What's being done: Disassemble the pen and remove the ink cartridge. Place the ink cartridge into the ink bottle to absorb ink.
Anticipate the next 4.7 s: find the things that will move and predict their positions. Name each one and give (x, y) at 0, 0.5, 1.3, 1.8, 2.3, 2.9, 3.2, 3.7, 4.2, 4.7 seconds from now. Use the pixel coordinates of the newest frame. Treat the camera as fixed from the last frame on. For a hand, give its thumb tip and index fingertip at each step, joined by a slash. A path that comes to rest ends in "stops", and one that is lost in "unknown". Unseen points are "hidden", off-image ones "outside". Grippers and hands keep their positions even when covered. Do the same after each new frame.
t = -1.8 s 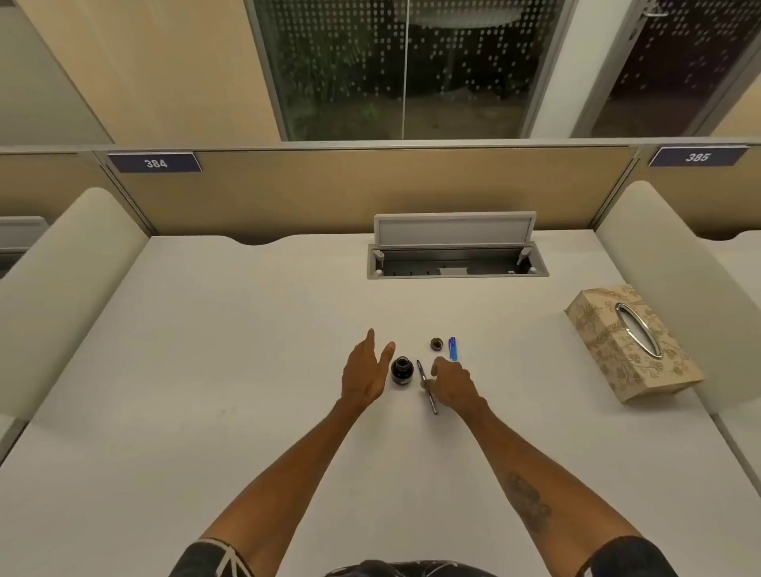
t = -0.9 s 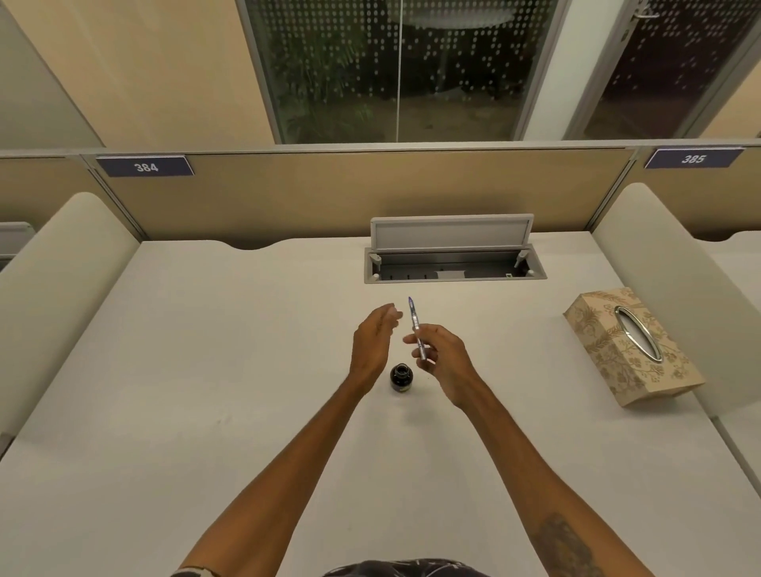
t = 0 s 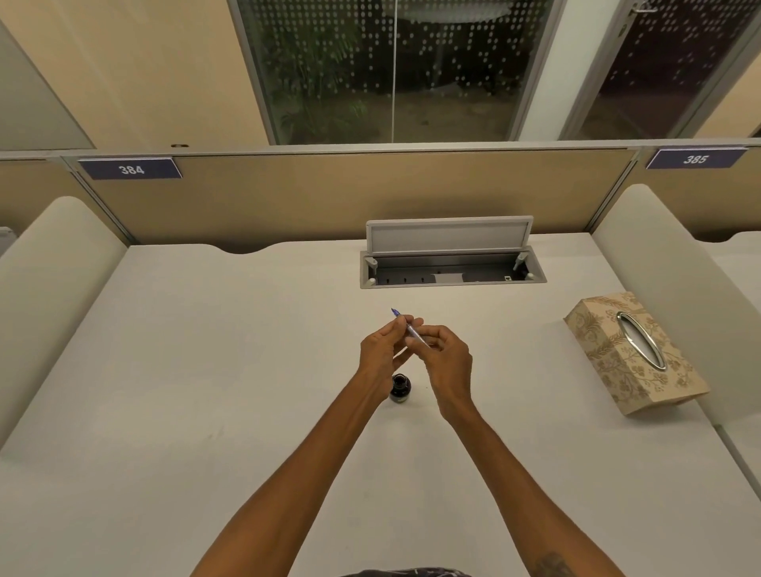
translucent pen shell: (422, 340) (428, 350) (422, 350) (421, 350) (426, 359) (450, 368) (458, 358) (471, 349) (446, 359) (440, 361)
ink cartridge with blue nib and red end: (402, 319) (407, 321) (403, 318) (404, 316) (405, 318) (402, 323) (409, 334) (425, 351) (416, 370) (409, 371)
left hand: (403, 323)/(415, 323) (403, 320)/(417, 323) (398, 317)/(413, 321) (401, 315)/(413, 320) (398, 313)/(413, 317) (388, 315)/(402, 313) (397, 332)/(410, 328) (379, 347)/(378, 343) (410, 391)/(404, 369) (408, 378)/(405, 370)
right hand: (411, 333)/(415, 332) (419, 327)/(409, 334) (415, 326)/(404, 334) (417, 322)/(402, 330) (412, 326)/(404, 330) (433, 330)/(423, 346) (439, 346)/(431, 347) (452, 344)/(447, 356) (432, 359)/(429, 370) (426, 361)/(422, 369)

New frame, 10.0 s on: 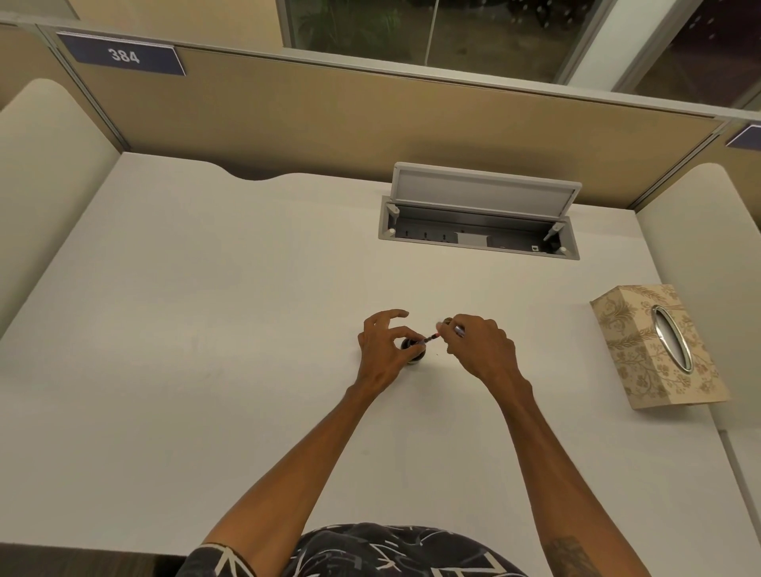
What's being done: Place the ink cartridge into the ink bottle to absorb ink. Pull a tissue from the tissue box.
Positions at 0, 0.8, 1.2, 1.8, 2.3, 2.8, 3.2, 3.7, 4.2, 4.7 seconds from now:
translucent pen shell: (458, 328) (460, 326) (459, 326) (453, 331) (458, 327) (464, 329) (486, 332) (493, 357) (462, 351) (464, 352)
ink cartridge with blue nib and red end: (427, 339) (427, 339) (429, 337) (426, 339) (431, 339) (436, 338) (443, 337) (462, 300) (433, 292) (434, 293)
left hand: (423, 345)/(422, 340) (424, 343)/(422, 339) (424, 345)/(422, 339) (424, 344)/(422, 337) (422, 348)/(419, 321) (423, 352)/(418, 326) (425, 345)/(407, 314) (431, 326)/(431, 318) (432, 295)/(439, 287) (431, 289)/(438, 282)
right hand: (442, 323)/(449, 338) (443, 328)/(448, 333) (447, 331)/(446, 329) (439, 337)/(435, 333) (449, 331)/(444, 335) (456, 332)/(449, 334) (468, 337)/(463, 335) (478, 320)/(474, 317) (450, 314)/(442, 307) (465, 317)/(444, 320)

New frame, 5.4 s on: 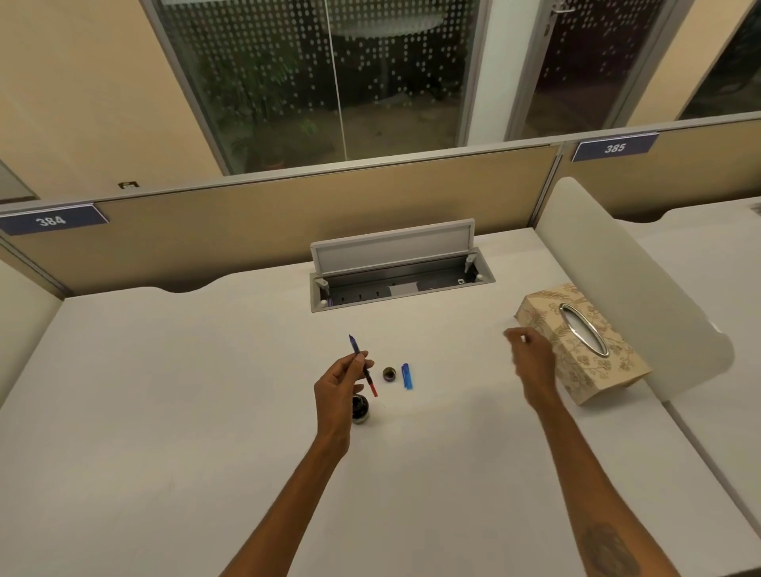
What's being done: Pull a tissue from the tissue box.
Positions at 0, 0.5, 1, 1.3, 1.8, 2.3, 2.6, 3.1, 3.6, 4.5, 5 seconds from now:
translucent pen shell: (523, 339) (589, 325) hidden hidden hidden hidden hidden (605, 310) (592, 314) (611, 305) (615, 302)
ink cartridge with blue nib and red end: (363, 365) (373, 368) (386, 366) (387, 369) (387, 369) (395, 370) (398, 371) (403, 371) stops
left hand: (359, 360)/(365, 354) (369, 362)/(375, 357) (383, 361)/(388, 357) (385, 364)/(389, 360) (386, 364)/(390, 360) (394, 366)/(399, 362) (396, 366)/(401, 362) stops
right hand: (509, 334)/(503, 334) (578, 325)/(587, 326) (585, 329)/(586, 325) (586, 329)/(586, 325) (582, 322)/(583, 309) (587, 328)/(588, 316) (588, 329)/(588, 322) (599, 316)/(598, 312) (578, 324)/(591, 336) (606, 307)/(605, 311) (586, 330)/(598, 322)

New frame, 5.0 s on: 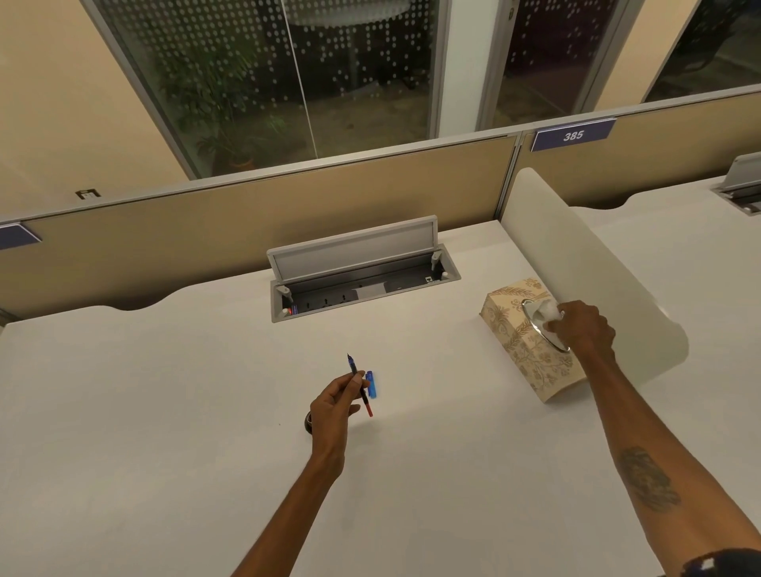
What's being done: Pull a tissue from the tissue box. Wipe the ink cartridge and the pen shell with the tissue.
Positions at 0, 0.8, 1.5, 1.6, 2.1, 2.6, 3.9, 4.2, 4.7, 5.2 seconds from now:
translucent pen shell: (572, 298) (576, 294) (578, 301) (572, 304) hidden hidden (576, 369) (537, 375) (470, 385) (389, 397)
ink cartridge with blue nib and red end: (360, 384) (360, 385) (350, 390) (349, 391) (344, 393) (344, 391) (355, 397) (356, 395) (345, 382) (316, 382)
white tissue: (546, 314) (547, 308) (553, 315) (549, 317) (526, 321) (552, 321) (591, 311) (575, 278) (423, 298) (342, 340)
left hand: (356, 380)/(362, 376) (356, 380)/(363, 375) (345, 386)/(353, 381) (344, 386)/(352, 382) (338, 388)/(348, 384) (340, 386)/(350, 383) (352, 391)/(358, 387) (353, 389)/(361, 386) (340, 374)/(347, 363) (307, 376)/(322, 368)
right hand: (546, 327)/(558, 317) (567, 312)/(565, 317) (567, 304)/(567, 311) (563, 306)/(563, 314) (513, 326)/(544, 335) (541, 341)/(563, 343) (583, 316)/(581, 320) (553, 281)/(561, 283) (428, 321)/(430, 315) (346, 375)/(344, 362)

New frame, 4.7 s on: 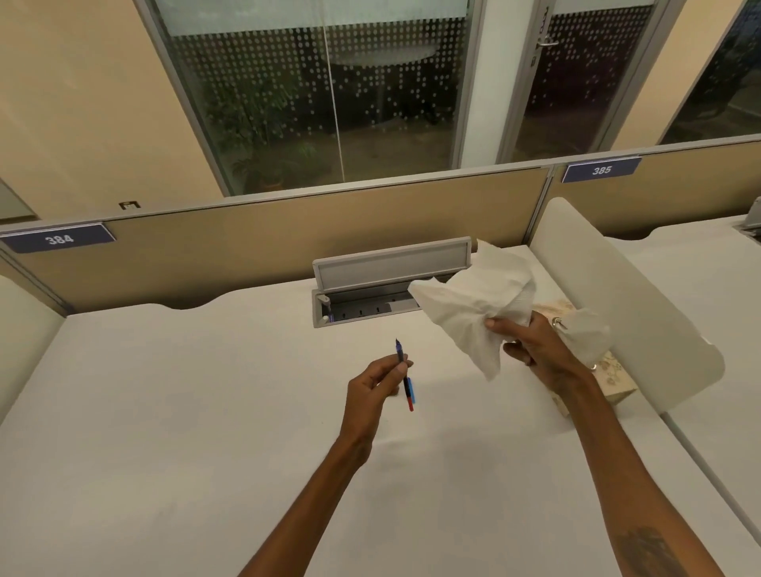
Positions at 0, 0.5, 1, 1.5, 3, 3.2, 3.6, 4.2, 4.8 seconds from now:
translucent pen shell: (518, 386) (445, 391) (450, 345) (400, 360) (401, 353) (403, 353) (407, 351) (411, 346) (404, 350)
ink cartridge with blue nib and red end: (404, 375) (378, 373) (350, 373) (352, 378) (351, 367) (354, 366) (358, 377) stops
white tissue: (478, 302) (402, 337) (370, 341) (360, 369) (377, 344) (381, 344) (384, 335) (387, 331) (378, 330)
left hand: (401, 367)/(407, 358) (371, 367)/(383, 362) (349, 368)/(353, 358) (346, 366)/(356, 363) (360, 363)/(349, 365) (363, 363)/(352, 364) (359, 355)/(366, 357) (358, 356)/(369, 355) (364, 354)/(360, 356)
right hand: (484, 323)/(484, 318) (407, 367)/(401, 358) (414, 331)/(420, 321) (364, 358)/(364, 352) (363, 351)/(373, 343) (366, 350)/(378, 343) (373, 345)/(378, 337) (375, 342)/(384, 333) (371, 336)/(369, 331)

